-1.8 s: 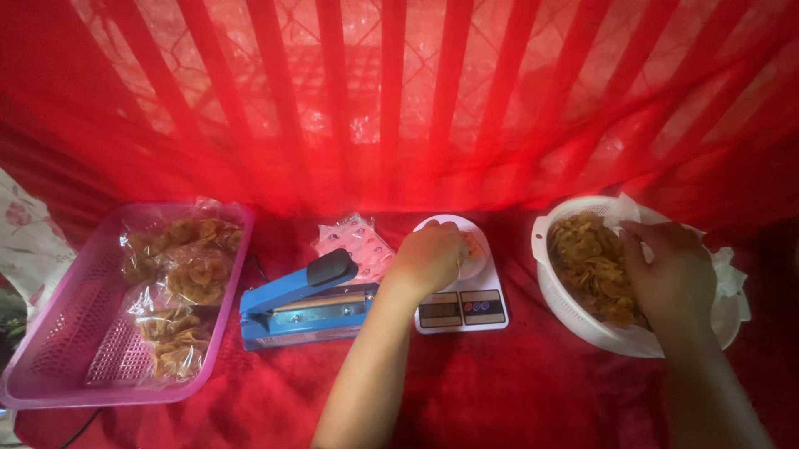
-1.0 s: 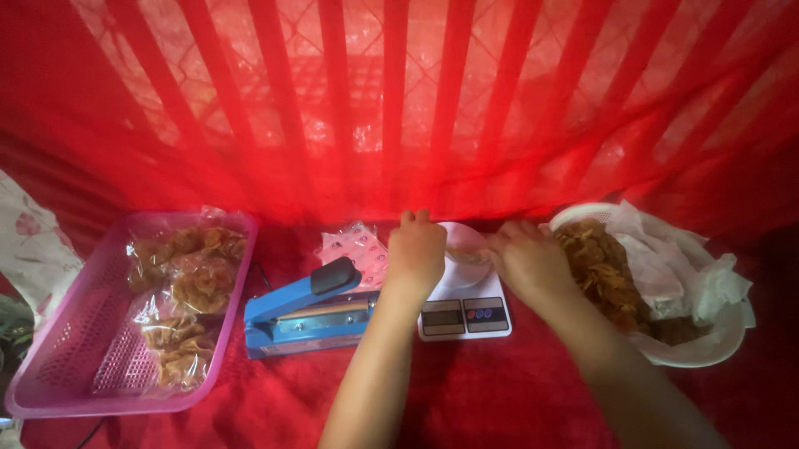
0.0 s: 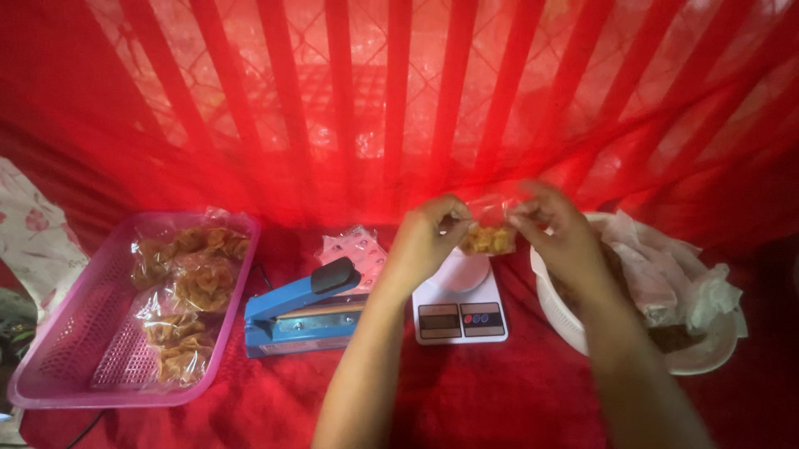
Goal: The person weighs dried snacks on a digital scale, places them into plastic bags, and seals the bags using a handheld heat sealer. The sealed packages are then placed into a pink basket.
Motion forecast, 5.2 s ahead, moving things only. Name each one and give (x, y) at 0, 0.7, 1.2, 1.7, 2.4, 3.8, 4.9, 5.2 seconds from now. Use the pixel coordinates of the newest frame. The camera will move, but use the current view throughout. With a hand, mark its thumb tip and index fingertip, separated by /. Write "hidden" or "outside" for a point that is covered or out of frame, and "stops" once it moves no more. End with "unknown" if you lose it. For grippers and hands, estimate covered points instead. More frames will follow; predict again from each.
small clear bag of chips: (489, 229) (497, 215) (479, 224) (461, 237) (447, 256) (301, 319) (295, 321) (306, 318)
left hand: (469, 225)/(467, 218) (466, 243)/(459, 209) (455, 250)/(456, 231) (436, 219)/(450, 224) (421, 227)/(435, 234) (298, 348)/(298, 326) (308, 347)/(297, 328) (310, 342)/(295, 332)
right hand: (517, 218)/(520, 190) (531, 195)/(526, 194) (512, 205)/(505, 205) (487, 217)/(479, 209) (468, 225)/(459, 223) (331, 332)/(308, 330) (320, 326)/(287, 314) (358, 256)/(336, 237)

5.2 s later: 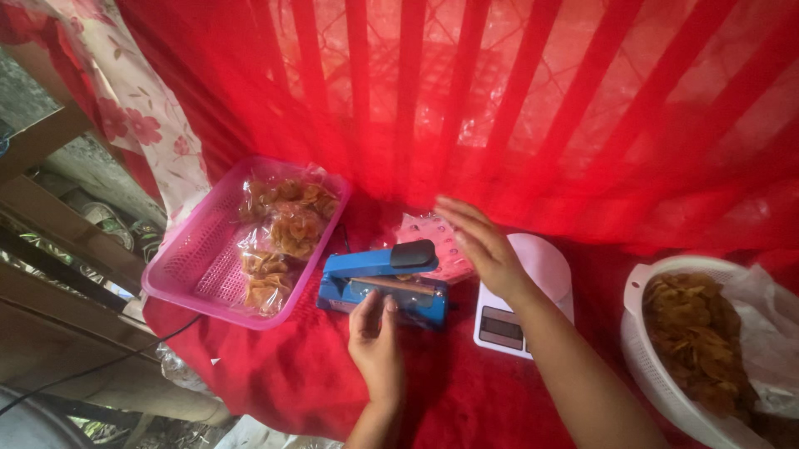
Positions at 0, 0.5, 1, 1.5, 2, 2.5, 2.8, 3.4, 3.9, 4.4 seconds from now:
small clear bag of chips: (390, 282) (390, 258) (390, 257) (392, 257) (391, 257) (394, 255) (393, 253) (393, 280) (396, 257) (399, 258)
left hand: (390, 305)/(377, 292) (396, 306)/(381, 293) (375, 310)/(356, 304) (388, 294)/(396, 303) (392, 293)/(402, 302) (398, 295)/(405, 304) stops
right hand: (455, 234)/(439, 211) (426, 288)/(412, 266) (427, 291)/(416, 271) (438, 283)/(418, 270) (448, 276)/(419, 272) (441, 284)/(419, 270) (434, 282)/(413, 262) (423, 275)/(404, 259) (433, 293)/(413, 270) (429, 292)/(418, 272)

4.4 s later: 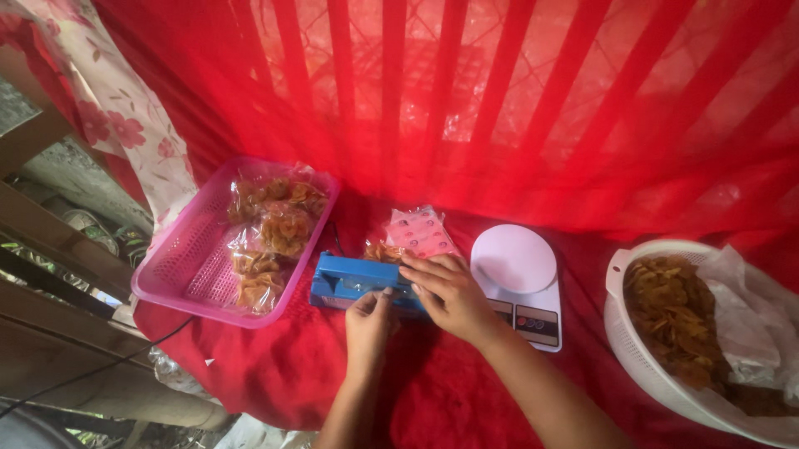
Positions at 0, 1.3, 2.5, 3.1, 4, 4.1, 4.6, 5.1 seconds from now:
small clear bag of chips: (385, 256) (382, 254) (507, 271) (518, 272) (524, 277) stops
left hand: (387, 290)/(396, 299) (388, 291)/(399, 297) (486, 227)/(492, 225) (513, 261)/(520, 252) (523, 275)/(521, 264) (524, 273)/(522, 262) (520, 273)/(515, 266) (521, 279)/(520, 269)
right hand: (414, 288)/(402, 268) (414, 287)/(402, 268) (505, 284)/(500, 261) (532, 264)/(521, 256) (567, 252)/(556, 250) (566, 255)/(554, 253) (585, 247)/(561, 253) (561, 256)/(551, 256)

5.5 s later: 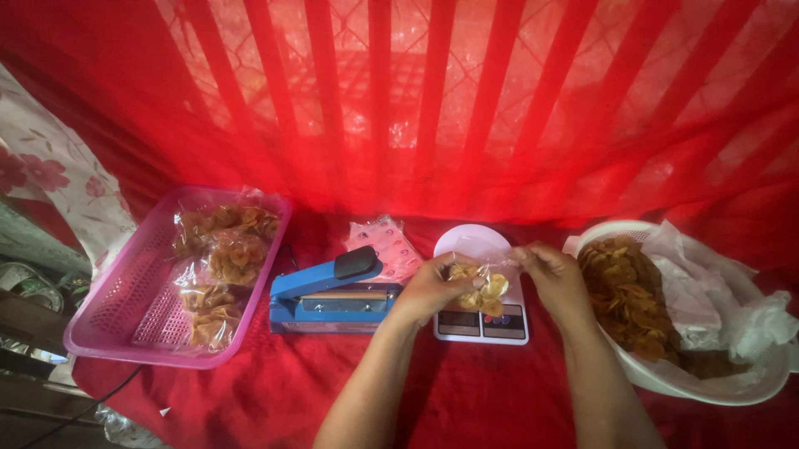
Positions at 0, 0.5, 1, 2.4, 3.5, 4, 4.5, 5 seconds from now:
small clear bag of chips: (481, 284) (457, 229) (410, 227) stops
clear plastic bag: hidden hidden hidden (486, 258) (532, 258) (548, 262) (540, 274) (529, 252)
left hand: (481, 280)/(480, 268) (475, 269)/(465, 252) (471, 269)/(470, 262) (456, 253)/(461, 250) (517, 251)/(522, 247) (543, 250)/(554, 240) (551, 270)/(553, 255) (529, 258)/(540, 229)
right hand: (518, 251)/(507, 252) (486, 219)/(483, 213) (422, 268)/(415, 256) (520, 237)/(513, 226) (594, 278)/(589, 265) (651, 281)/(645, 283) (557, 257)/(547, 247) (575, 253)/(563, 234)

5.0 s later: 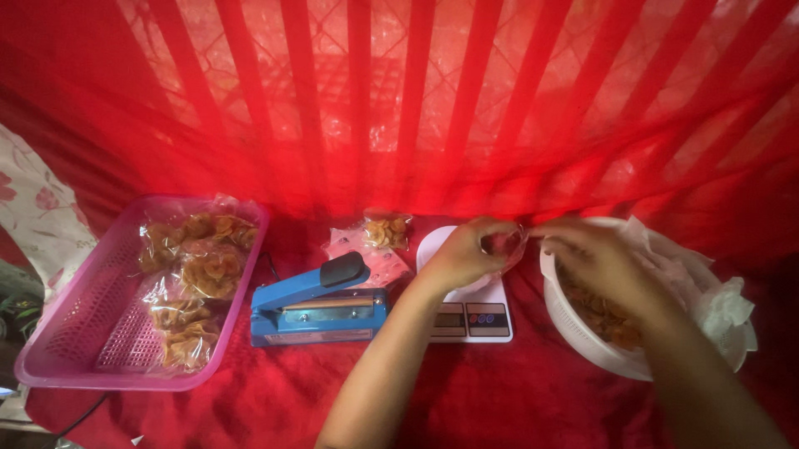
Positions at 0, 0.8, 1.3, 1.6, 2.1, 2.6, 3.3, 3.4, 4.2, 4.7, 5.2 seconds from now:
clear plastic bag: (504, 253) (507, 254) (508, 254) (512, 265) (497, 242) stops
white paper towel: (668, 268) (668, 268) (668, 268) (668, 268) (668, 268) (666, 248) (676, 251) (663, 249) (647, 260) (659, 266) (626, 256)
left hand: (505, 259)/(515, 230) (504, 265)/(517, 232) (510, 269)/(516, 235) (512, 273)/(526, 252) (493, 255)/(504, 218) stops
right hand: (548, 253)/(536, 235) (618, 264)/(601, 254) (595, 280)/(586, 274) (533, 255)/(521, 247) (597, 315)/(579, 305) (628, 265)/(611, 252) (613, 287)/(606, 266) (634, 275)/(630, 253) (647, 280)/(650, 256) (657, 284)/(661, 259) (612, 287)/(607, 256)

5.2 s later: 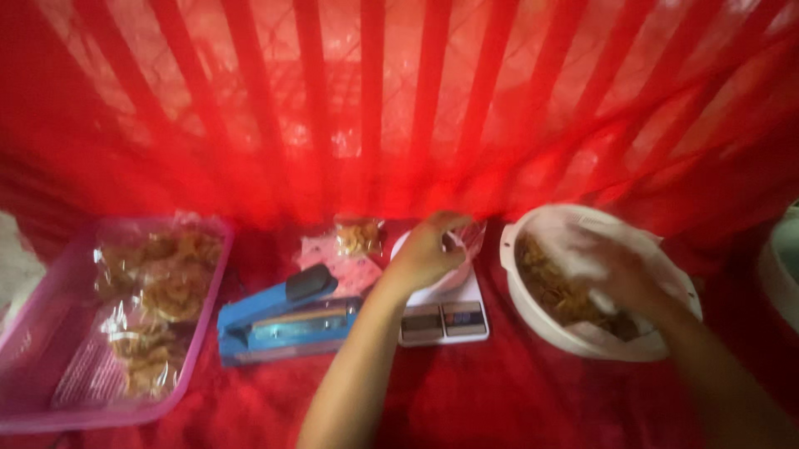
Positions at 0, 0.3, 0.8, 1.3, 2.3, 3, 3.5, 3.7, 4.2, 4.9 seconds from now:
white paper towel: (577, 253) (574, 257) (578, 258) (585, 252) (625, 251) (620, 266) (632, 247) (639, 263) (605, 269) (634, 248)
right hand: (579, 276)/(572, 246) (574, 294)/(565, 267) (548, 293)/(536, 271) (571, 272)/(561, 254) (635, 288)/(624, 259) (612, 316)/(607, 287) (635, 285)/(628, 255) (614, 314)/(601, 288) (629, 287)/(615, 264) (633, 275)/(623, 259)

